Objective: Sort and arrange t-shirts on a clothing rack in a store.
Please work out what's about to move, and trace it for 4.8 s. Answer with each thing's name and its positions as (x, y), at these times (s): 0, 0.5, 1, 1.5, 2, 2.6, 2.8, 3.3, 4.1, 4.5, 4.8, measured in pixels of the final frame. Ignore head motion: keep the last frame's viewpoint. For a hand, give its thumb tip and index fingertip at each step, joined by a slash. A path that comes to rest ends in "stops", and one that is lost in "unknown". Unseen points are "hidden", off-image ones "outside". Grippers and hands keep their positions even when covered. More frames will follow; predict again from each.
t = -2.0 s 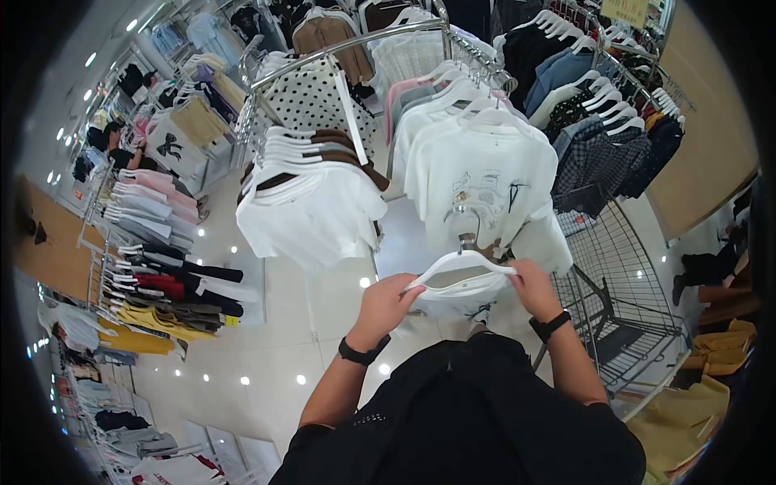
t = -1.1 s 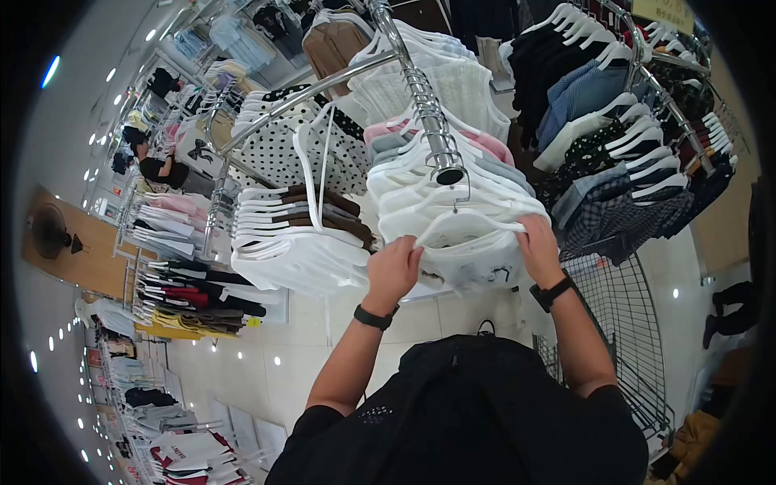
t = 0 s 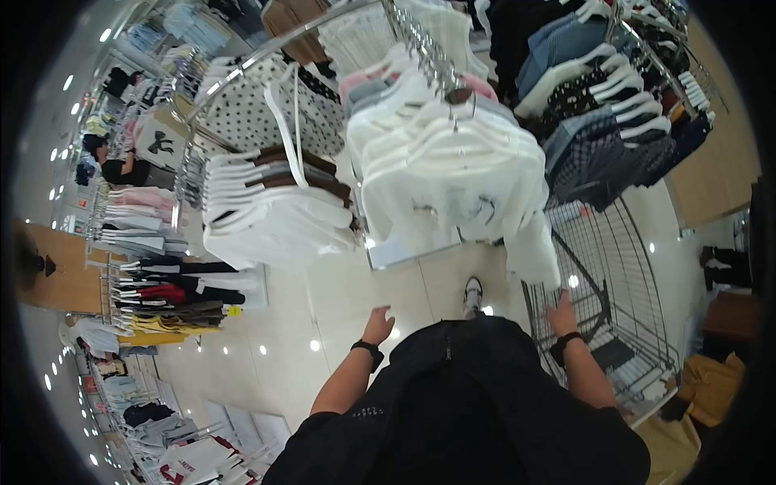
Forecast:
metal wire shopping cart: (604, 297) (601, 303) (600, 307) (593, 321) (593, 321) (593, 321) (593, 321) (595, 320) stops
left hand: (391, 316)/(388, 302) (389, 374)/(389, 377) (392, 372)/(395, 373) (375, 368)/(380, 369) (382, 369)/(386, 369) (387, 374)/(390, 372) (384, 381)/(386, 381) (386, 375)/(390, 374) (386, 376)/(389, 376) (391, 382)/(395, 379) (394, 378)/(396, 376)
right hand: (548, 306)/(563, 289) (550, 297)/(557, 289) (553, 290)/(556, 288) (542, 310)/(552, 297) (491, 373)/(503, 373) (499, 374)/(512, 362) (543, 354)/(560, 343) (552, 352)/(571, 338) (554, 345)/(571, 334) (556, 347)/(573, 333) (557, 353)/(576, 337)

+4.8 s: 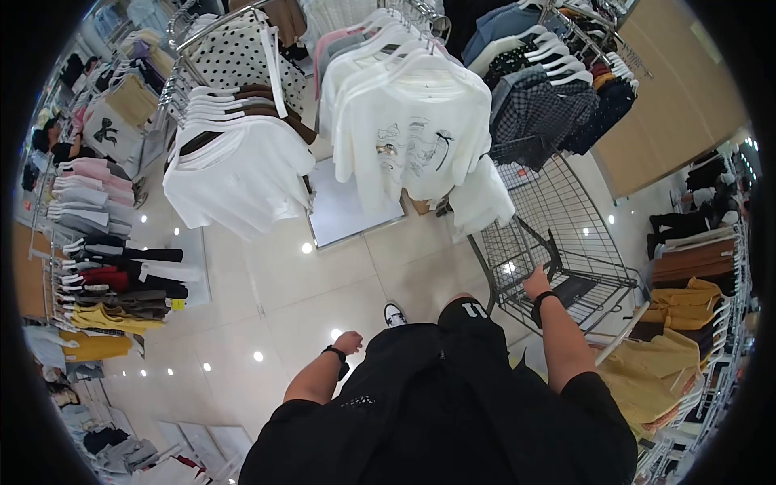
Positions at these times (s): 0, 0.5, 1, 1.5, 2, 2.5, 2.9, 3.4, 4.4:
metal wire shopping cart: (555, 242) (556, 243) (555, 244) (556, 237) (559, 234) (559, 226) (549, 220) (540, 221) (540, 221)
left hand: (362, 342)/(363, 340) (366, 318)/(368, 318) (346, 333)/(349, 333) (373, 298)/(373, 301) (369, 241)/(370, 243) (368, 273)/(369, 274) (369, 262)/(371, 265) (375, 268)/(377, 271) (464, 161)/(469, 165)
right hand: (525, 279)/(539, 264) (528, 288)/(545, 273) (526, 288)/(542, 274) (527, 275)/(538, 260) (509, 235)/(511, 224) (504, 228)/(506, 218) (501, 225)/(502, 214) (499, 187)/(493, 193) (491, 187)/(481, 176)

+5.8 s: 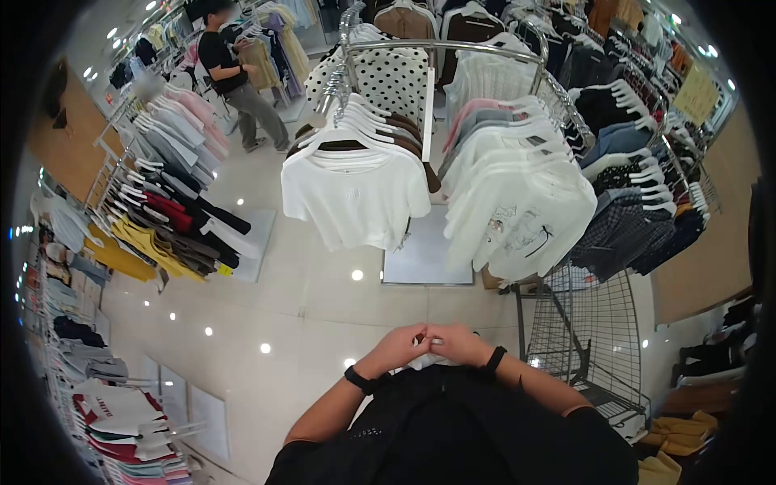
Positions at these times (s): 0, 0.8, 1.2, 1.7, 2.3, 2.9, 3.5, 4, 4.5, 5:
white printed t-shirt: (427, 358) (422, 304) (402, 253) (379, 236) (376, 283) (490, 323) (574, 349) (559, 362) (492, 369) (428, 372)
white plastic hanger: (428, 112) (428, 112) (428, 112) (431, 113) (495, 175) (622, 270) (561, 337) (553, 343) (489, 353) (437, 352)
left hand: (430, 337)/(427, 334) (392, 307)/(396, 309) (386, 263)/(392, 269) (360, 239)/(366, 242) (361, 259)/(370, 261) (490, 295)/(493, 303) (549, 311)/(549, 322) (528, 320)/(520, 327) (443, 346)/(437, 349) (377, 342)/(374, 343)
right hand: (427, 346)/(428, 337) (453, 291)/(456, 288) (431, 145)/(439, 139) (421, 122)/(423, 124) (484, 226)/(488, 218) (628, 270)/(610, 280) (617, 331)/(600, 339) (593, 341)/(581, 346) (537, 333)/(529, 341) (473, 344)/(475, 347)

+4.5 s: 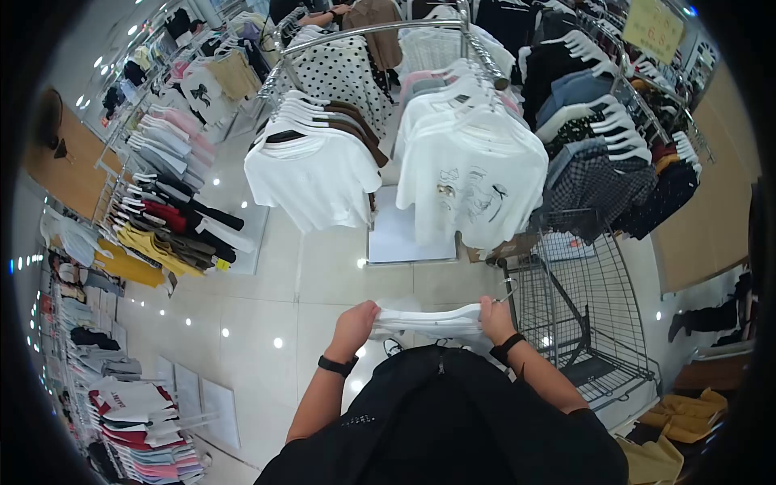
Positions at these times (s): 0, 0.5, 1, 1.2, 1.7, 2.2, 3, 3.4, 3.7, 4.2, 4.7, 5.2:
white printed t-shirt: (427, 330) (376, 330) (352, 329) (347, 327) (372, 328) (452, 352) (463, 344) (387, 328) (330, 316) (346, 287) (338, 238) (336, 231)
white plastic hanger: (430, 315) (371, 313) (345, 317) (340, 318) (358, 316) (453, 338) (520, 275) (449, 244) (414, 253) (399, 131) (371, 85) (365, 99)
left hand: (376, 306)/(373, 309) (323, 305)/(323, 307) (303, 309)/(303, 312) (297, 309)/(297, 312) (320, 303)/(319, 306) (400, 313)/(398, 314) (436, 339)/(440, 350) (374, 329)/(377, 335) (335, 323)/(339, 330) (327, 286)/(327, 292) (326, 239)/(326, 248) (319, 225)/(319, 230)
right hand: (485, 295)/(480, 304) (400, 302)/(408, 307) (356, 305)/(357, 307) (334, 310)/(338, 307) (379, 308)/(385, 311) (500, 333)/(489, 341) (569, 283)/(550, 290) (458, 250)/(460, 248) (420, 265)/(421, 262) (395, 142)/(396, 132) (362, 80)/(362, 77) (355, 105)/(361, 94)

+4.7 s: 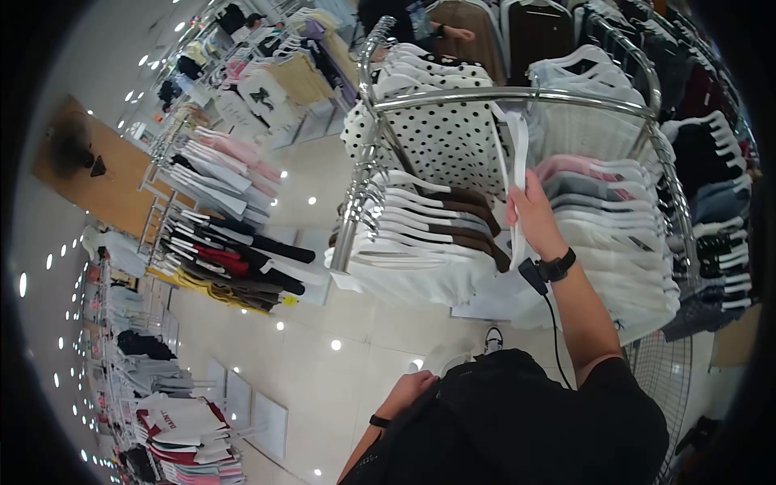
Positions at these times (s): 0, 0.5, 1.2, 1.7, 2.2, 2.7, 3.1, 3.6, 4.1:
white printed t-shirt: (443, 363) (442, 349) (470, 398) (538, 421) (548, 469) (584, 447) (640, 398) (615, 377) (615, 377)
white plastic hanger: (517, 182) (504, 201) (486, 184) stops
left hand: (432, 375)/(430, 378) (425, 354)/(422, 354) (447, 425)/(452, 421) (537, 429)/(538, 427) outside/(571, 480) (429, 416)/(425, 418) (448, 395)/(446, 395) (464, 356)/(463, 358) (522, 312)/(519, 315)
right hand: (512, 186)/(509, 174) (498, 225)/(505, 201) (481, 410)/(487, 395) (575, 471)/(586, 457) outside/(562, 476) (611, 456)/(613, 448) (676, 428)/(684, 422) (609, 419)/(618, 420) (666, 320)/(668, 313)

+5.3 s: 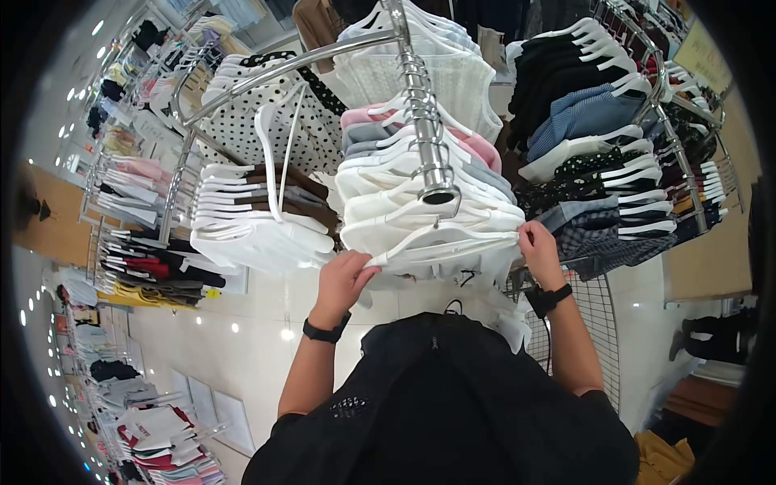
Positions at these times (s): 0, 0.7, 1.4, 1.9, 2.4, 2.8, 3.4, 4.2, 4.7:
white printed long-sleeve t-shirt: (443, 261) (403, 321) (437, 371) (457, 378) (521, 335) (506, 323) stops
white plastic hanger: (439, 233) (440, 221) (440, 221) (440, 221) (440, 221) (440, 221) (440, 221) (441, 215) (429, 215)
left hand: (378, 267)/(369, 260) (374, 316)/(375, 309) (430, 394)/(430, 391) (449, 407)/(455, 399) (373, 397)/(373, 397) (355, 397)/(357, 395) (342, 331)/(345, 331) (375, 227)/(372, 207) (361, 230)/(362, 218)
right hand: (521, 233)/(522, 233) (433, 343)/(435, 343) (438, 383)/(436, 382) (465, 400)/(468, 391) (544, 354)/(560, 338) (515, 364)/(521, 353) (536, 317)/(546, 307) (514, 235)/(513, 214) (518, 234)/(519, 224)

